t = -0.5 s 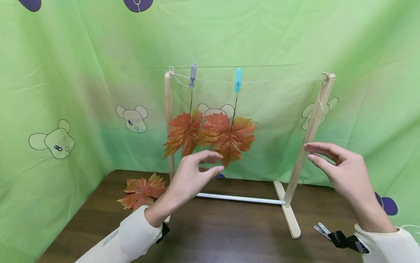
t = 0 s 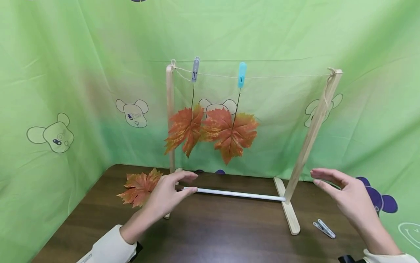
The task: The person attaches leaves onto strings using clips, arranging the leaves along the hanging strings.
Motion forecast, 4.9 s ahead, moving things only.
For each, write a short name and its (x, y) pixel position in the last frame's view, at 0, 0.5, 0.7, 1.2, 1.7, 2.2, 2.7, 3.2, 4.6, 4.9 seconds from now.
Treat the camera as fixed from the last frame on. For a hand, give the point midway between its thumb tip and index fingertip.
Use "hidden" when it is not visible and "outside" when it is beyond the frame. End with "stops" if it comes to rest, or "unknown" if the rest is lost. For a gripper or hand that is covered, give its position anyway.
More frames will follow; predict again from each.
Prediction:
orange maple leaf: (141, 187) (141, 187) (141, 187) (141, 187) (141, 187) (141, 187) (141, 187) (141, 187) (145, 180) (145, 180)
left hand: (209, 183) (185, 185) (180, 186) (174, 191) (173, 196) (173, 198) stops
right hand: (324, 176) (326, 192) (327, 194) (327, 202) (326, 208) (328, 212) (329, 217) (328, 222) (326, 225) (326, 225)

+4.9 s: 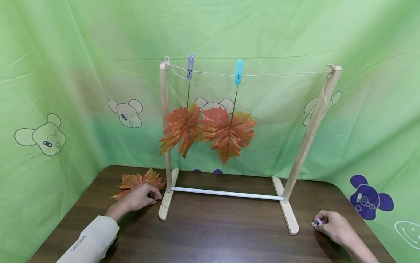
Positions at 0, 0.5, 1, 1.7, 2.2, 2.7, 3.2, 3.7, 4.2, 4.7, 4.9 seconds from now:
orange maple leaf: (138, 183) (137, 185) (136, 186) (134, 190) (132, 197) (134, 205) (139, 207) (146, 210) (155, 213) (164, 215) (168, 216)
gray clip: (320, 225) (322, 228) (323, 229) (323, 230) (323, 228) (321, 223) (318, 215) (314, 210) (312, 206) (310, 201) (310, 198)
left hand: (170, 202) (169, 202) (170, 201) (169, 203) (170, 202) (176, 198) (181, 198) (188, 200) (198, 202) (207, 202) (212, 201)
right hand: (325, 224) (326, 224) (330, 227) (331, 226) (331, 222) (331, 214) (327, 208) (325, 204) (323, 202) (321, 198) (321, 193)

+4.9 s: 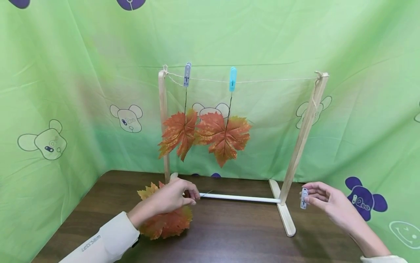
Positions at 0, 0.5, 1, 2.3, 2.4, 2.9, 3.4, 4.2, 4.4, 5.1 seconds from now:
orange maple leaf: (167, 216) (181, 219) (192, 218) (230, 206) (233, 203) (251, 185) (264, 172) (274, 155) (276, 153) (275, 145)
gray clip: (304, 198) (305, 192) (304, 186) (297, 169) (297, 167) (297, 152) (301, 135) (302, 107) (303, 100) (302, 82)
left hand: (209, 202) (222, 198) (232, 195) (262, 180) (265, 178) (278, 158) (288, 140) (298, 123) (300, 120) (299, 113)
right hand: (315, 194) (316, 188) (314, 181) (310, 162) (309, 160) (308, 146) (312, 130) (314, 103) (315, 96) (315, 77)

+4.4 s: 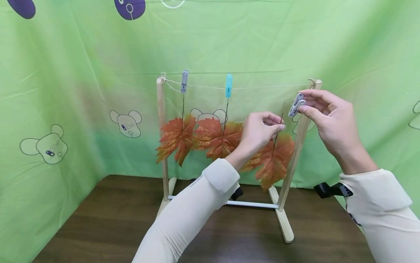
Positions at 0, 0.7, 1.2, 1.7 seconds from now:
orange maple leaf: (272, 157) (271, 149) (269, 147) (270, 145)
gray clip: (297, 105) (296, 88) (294, 79) (290, 74)
left hand: (295, 125) (294, 118) (292, 116) (291, 114)
right hand: (308, 101) (308, 83) (306, 73) (302, 69)

